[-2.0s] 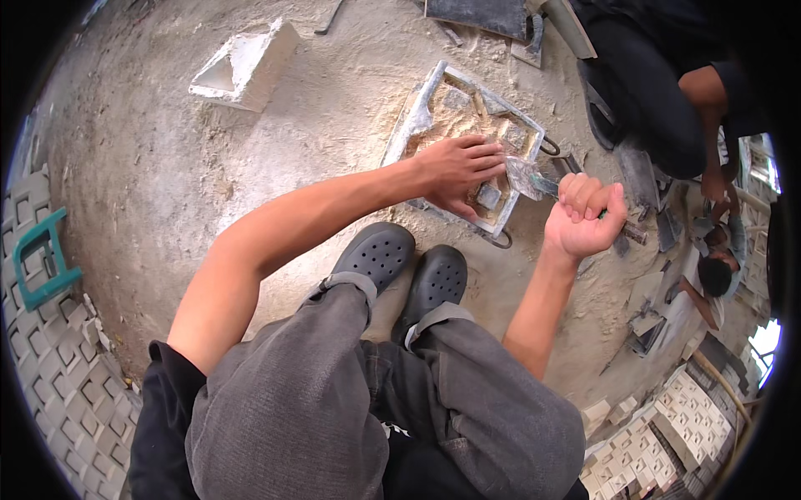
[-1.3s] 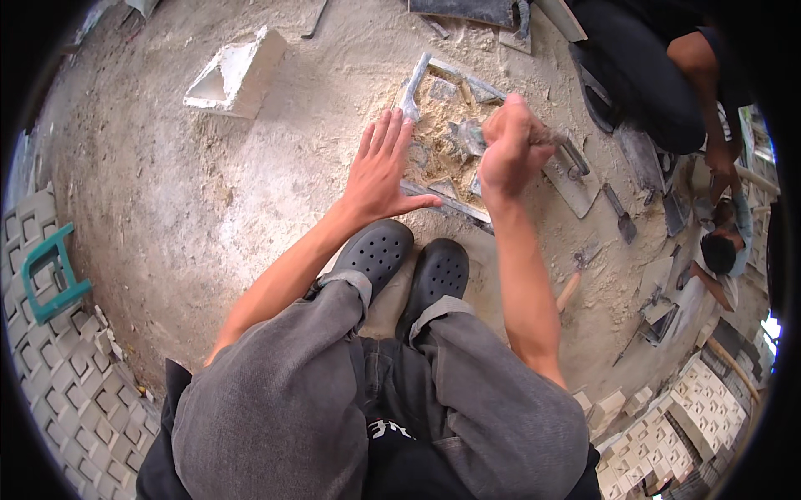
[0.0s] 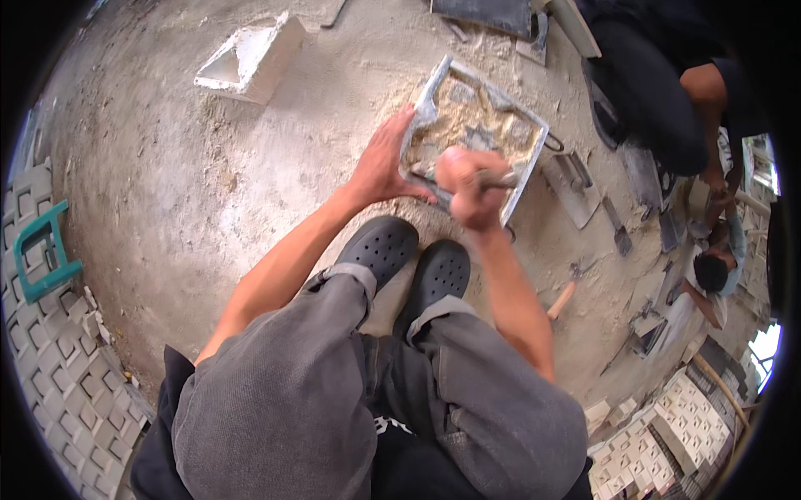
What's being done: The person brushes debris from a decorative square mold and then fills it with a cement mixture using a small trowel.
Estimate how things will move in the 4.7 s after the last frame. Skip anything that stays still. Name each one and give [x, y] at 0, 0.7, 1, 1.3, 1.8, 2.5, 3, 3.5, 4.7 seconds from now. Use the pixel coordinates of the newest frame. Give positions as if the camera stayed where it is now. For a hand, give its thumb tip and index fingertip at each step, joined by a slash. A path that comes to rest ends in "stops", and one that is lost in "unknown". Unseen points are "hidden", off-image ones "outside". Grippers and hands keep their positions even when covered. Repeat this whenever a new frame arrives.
green-handled metal tamping tool: [463, 177] [488, 175] [467, 178] [471, 182] [457, 161] [472, 179] [510, 180] [521, 181] [512, 190]
left hand: [430, 199]/[410, 109] [427, 201]/[416, 114] [426, 203]/[411, 114] [428, 202]/[411, 109] [423, 201]/[400, 109] [425, 200]/[411, 107] [430, 201]/[433, 121] [425, 203]/[424, 118] [428, 203]/[427, 117]
right hand: [450, 157]/[454, 189] [466, 142]/[464, 177] [463, 153]/[469, 188] [453, 159]/[457, 185] [435, 135]/[435, 171] [460, 155]/[463, 183] [505, 164]/[504, 193] [530, 163]/[516, 190] [494, 170]/[495, 192]

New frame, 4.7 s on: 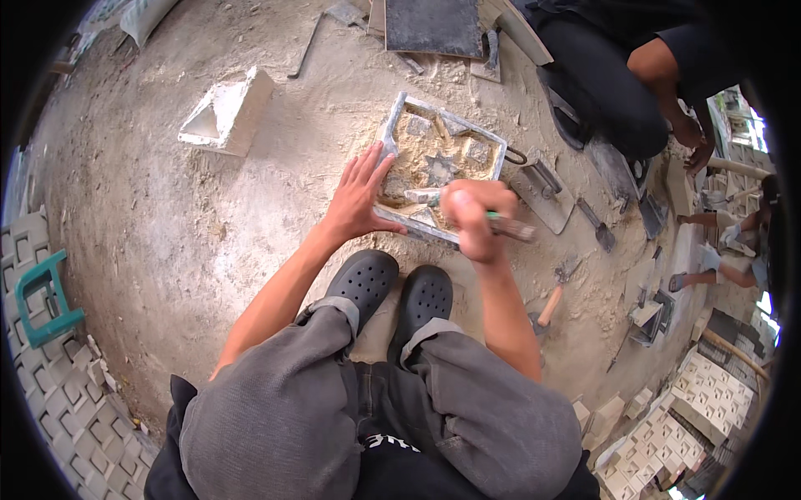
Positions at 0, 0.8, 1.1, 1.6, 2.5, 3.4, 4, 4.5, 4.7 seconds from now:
green-handled metal tamping tool: [468, 210] [463, 205] [482, 197] [487, 196] [472, 143] [449, 123] [470, 89] [452, 93] [434, 105]
left hand: [403, 233]/[391, 153] [409, 247]/[407, 181] [410, 230]/[396, 170] [409, 233]/[394, 166] [409, 225]/[366, 146] [427, 192]/[381, 121] [426, 188]/[375, 116] unknown
right hand: [447, 194]/[454, 214] [481, 187]/[465, 200] [510, 166]/[500, 206] [509, 169]/[500, 207] [463, 110]/[463, 153] [430, 96]/[444, 133] [462, 48]/[459, 91] [453, 53]/[439, 85] [432, 78]/[426, 108]

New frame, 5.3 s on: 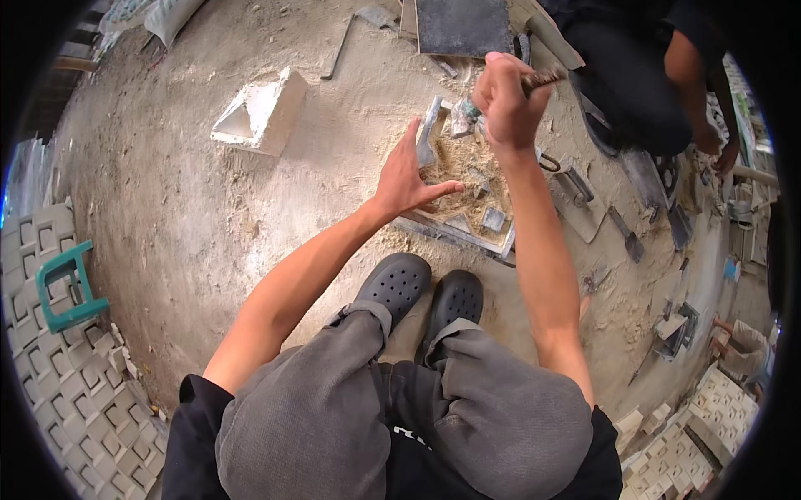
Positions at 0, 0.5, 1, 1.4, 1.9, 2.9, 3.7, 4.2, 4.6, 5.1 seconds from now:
green-handled metal tamping tool: [501, 100] [538, 137] [535, 145] [494, 136] [488, 144] [491, 137] [472, 147] [492, 109] [467, 122] [496, 133]
right hand: [492, 56]/[489, 97] [550, 95]/[541, 132] [557, 105]/[541, 134] [495, 88]/[503, 134] [506, 99]/[496, 142] [502, 92]/[490, 134] [483, 111]/[467, 141] [514, 42]/[530, 98] [468, 75]/[468, 120] [509, 81]/[505, 126]

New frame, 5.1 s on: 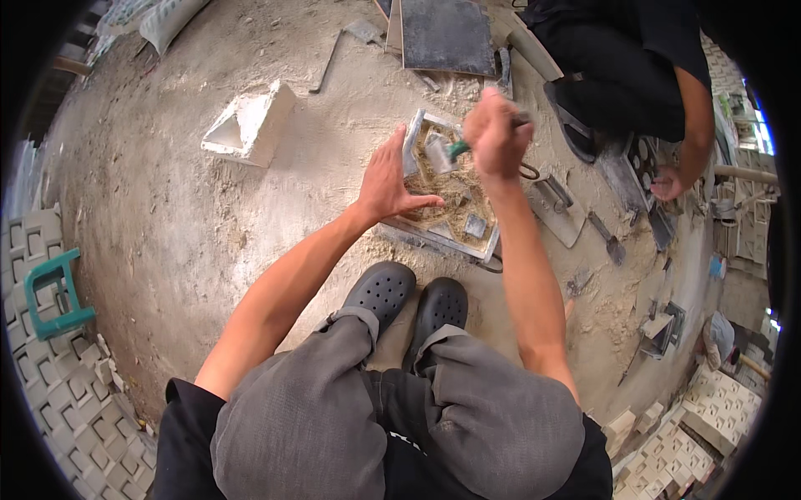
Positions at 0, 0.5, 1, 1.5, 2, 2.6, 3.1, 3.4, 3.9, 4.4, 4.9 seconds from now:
green-handled metal tamping tool: [476, 140] [478, 131] [476, 136] [485, 141] [472, 157] [455, 143] [473, 136] [456, 149] [463, 165] [522, 148] [455, 167]
right hand: [488, 91]/[485, 133] [488, 81]/[480, 128] [493, 85]/[494, 138] [507, 95]/[503, 148] [480, 114]/[470, 156] [444, 99]/[451, 138] [474, 92]/[471, 139] [456, 112]/[459, 154] [474, 130]/[469, 154] [573, 97]/[552, 142] [457, 129]/[457, 170]

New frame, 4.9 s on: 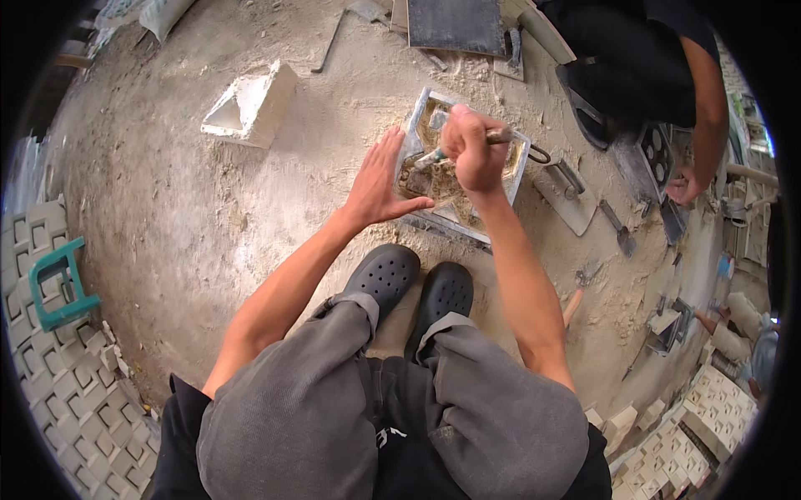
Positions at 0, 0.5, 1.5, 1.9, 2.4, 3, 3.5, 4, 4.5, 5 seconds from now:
green-handled metal tamping tool: [458, 147] [463, 150] [460, 151] [452, 155] [458, 159] [476, 147] [464, 158] [436, 151] [440, 168] [458, 170]
left hand: [431, 215]/[399, 137] [431, 203]/[394, 115] [433, 206]/[394, 127] [431, 212]/[385, 132] [424, 206]/[383, 132] [422, 216]/[395, 138] [425, 218]/[398, 135] [416, 232]/[398, 141] [417, 230]/[395, 142] [417, 230]/[392, 146]
right hand: [459, 107]/[460, 151] [470, 112]/[468, 154] [471, 102]/[465, 146] [448, 138]/[452, 170] [455, 137]/[459, 165] [479, 109]/[474, 152] [463, 121]/[458, 153] [422, 125]/[425, 155] [431, 154]/[442, 180] [470, 146]/[477, 175]

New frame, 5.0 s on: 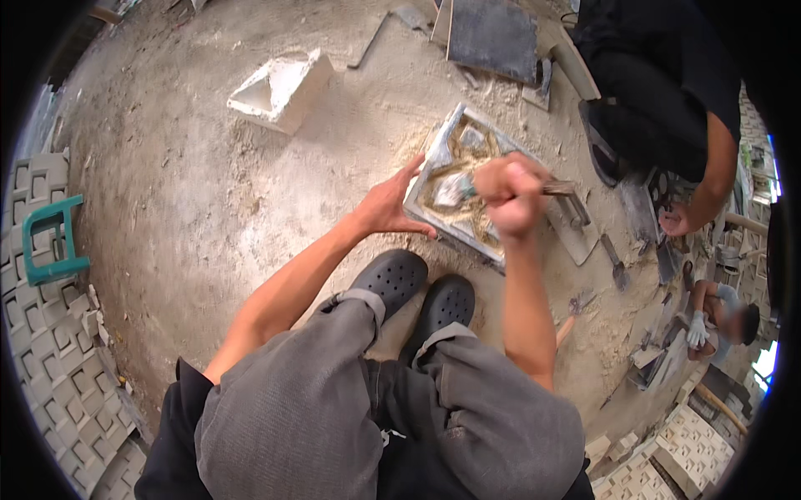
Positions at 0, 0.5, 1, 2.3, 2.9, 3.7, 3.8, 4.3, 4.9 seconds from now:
green-handled metal tamping tool: [493, 187] [499, 183] [471, 227] [532, 201] [498, 205] [483, 205] [502, 193] [540, 232] [531, 260]
left hand: [434, 239]/[422, 154] [436, 240]/[426, 152] [436, 243]/[441, 162] [446, 241]/[439, 154] stops
right hand: [509, 168]/[509, 195] [523, 152]/[516, 191] [472, 213]/[464, 225] [556, 166]/[529, 203] [495, 190]/[485, 210] [473, 193]/[475, 214] [493, 178]/[491, 207] [557, 205]/[536, 234] [531, 247]/[523, 266]

